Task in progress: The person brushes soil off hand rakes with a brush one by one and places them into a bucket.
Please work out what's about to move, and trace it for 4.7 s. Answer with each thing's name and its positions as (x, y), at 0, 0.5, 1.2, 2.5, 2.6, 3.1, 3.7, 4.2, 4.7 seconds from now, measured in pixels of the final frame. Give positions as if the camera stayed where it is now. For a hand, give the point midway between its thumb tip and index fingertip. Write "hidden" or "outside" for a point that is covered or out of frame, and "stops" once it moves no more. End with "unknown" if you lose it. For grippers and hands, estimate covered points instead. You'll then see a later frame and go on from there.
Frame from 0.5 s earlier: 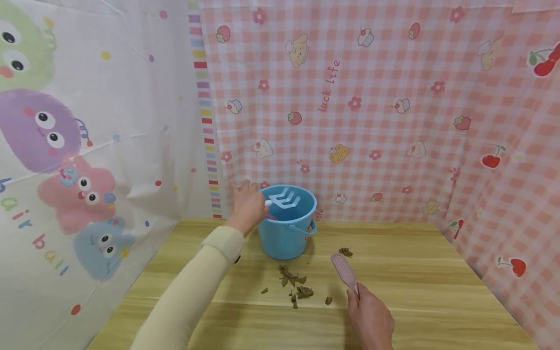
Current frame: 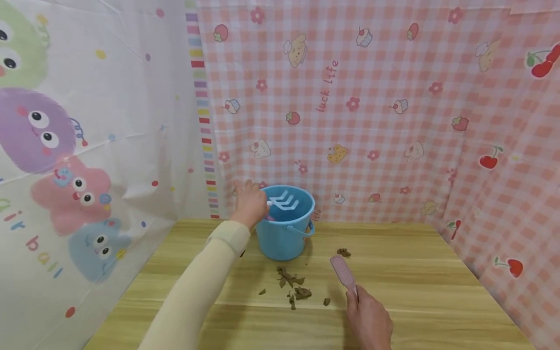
light blue hand rake: (279, 201) (280, 204) (280, 210) (286, 215) (287, 217) (284, 217) (279, 216) stops
pink brush: (344, 274) (346, 275) (348, 275) (348, 275) (348, 274) (349, 275) (348, 272) (353, 268) (354, 269)
left hand: (264, 204) (268, 202) (268, 204) (277, 205) (277, 207) (282, 206) (275, 201) (265, 217) (247, 263)
right hand: (346, 287) (348, 289) (351, 288) (351, 287) (351, 288) (351, 288) (351, 283) (357, 278) (358, 280)

